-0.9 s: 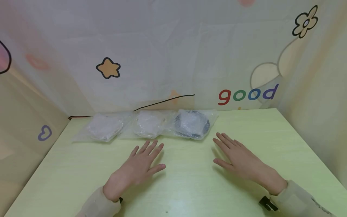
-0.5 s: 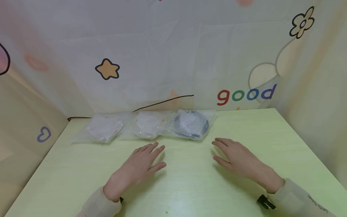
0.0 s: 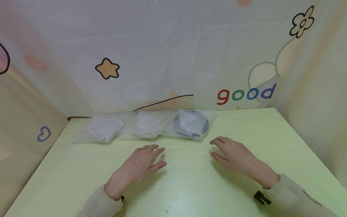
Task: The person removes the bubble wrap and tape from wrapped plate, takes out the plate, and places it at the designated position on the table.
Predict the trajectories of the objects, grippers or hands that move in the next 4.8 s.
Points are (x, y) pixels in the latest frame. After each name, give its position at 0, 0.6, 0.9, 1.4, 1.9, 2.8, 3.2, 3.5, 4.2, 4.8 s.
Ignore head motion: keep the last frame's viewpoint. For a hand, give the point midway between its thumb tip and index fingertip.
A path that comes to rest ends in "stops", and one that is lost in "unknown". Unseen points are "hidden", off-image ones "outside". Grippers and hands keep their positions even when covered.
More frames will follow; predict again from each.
blue patterned plate: (191, 124) (191, 124) (191, 124) (191, 124) (192, 124) (192, 130) (191, 133) (190, 135) (185, 142) (182, 147)
clear bubble wrap sheet: (189, 123) (189, 123) (189, 123) (189, 123) (189, 124) (189, 130) (188, 134) (187, 136) (184, 147) (182, 154)
left hand: (167, 153) (169, 154) (169, 154) (172, 153) (172, 154) (175, 150) (176, 147) stops
right hand: (210, 146) (204, 137) (199, 135) (194, 131) (192, 132) (196, 138) (195, 141) (195, 143) (194, 148) (192, 152)

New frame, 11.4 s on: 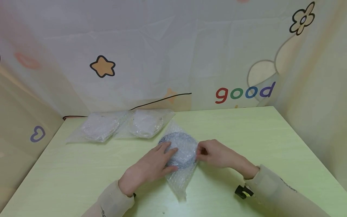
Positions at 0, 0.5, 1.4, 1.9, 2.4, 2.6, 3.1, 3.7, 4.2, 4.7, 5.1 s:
left hand: (179, 154) (179, 154) (179, 154) (176, 147) (174, 143) (173, 141) (171, 139) (165, 135) (162, 133) (159, 132) (159, 130)
right hand: (197, 154) (197, 150) (197, 143) (196, 142) (196, 140) (196, 142) (192, 149) (192, 156) stops

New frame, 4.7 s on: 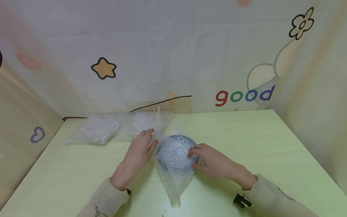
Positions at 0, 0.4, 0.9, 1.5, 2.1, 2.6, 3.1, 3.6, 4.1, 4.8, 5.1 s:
clear bubble wrap sheet: (175, 159) (175, 159) (175, 160) (176, 160) (175, 160) (173, 160) (171, 161) (168, 163) (166, 163) (164, 163) (163, 163)
left hand: (159, 134) (159, 132) (165, 134) (177, 143) (171, 142) (165, 143) (163, 146) (164, 152) (163, 158) (154, 163) (152, 164)
right hand: (191, 159) (191, 159) (191, 159) (190, 159) (190, 158) (190, 151) (190, 158) stops

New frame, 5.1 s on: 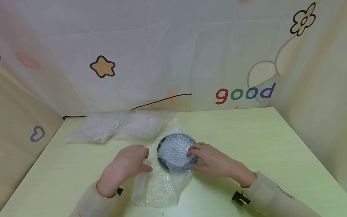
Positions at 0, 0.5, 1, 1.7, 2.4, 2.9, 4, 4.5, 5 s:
left hand: (152, 163) (146, 165) (139, 166) (138, 172) (145, 169) (154, 164) (155, 166) stops

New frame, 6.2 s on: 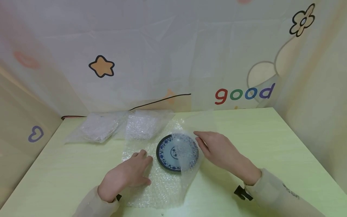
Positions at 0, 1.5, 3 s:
right hand: (196, 136) (202, 141) (205, 153)

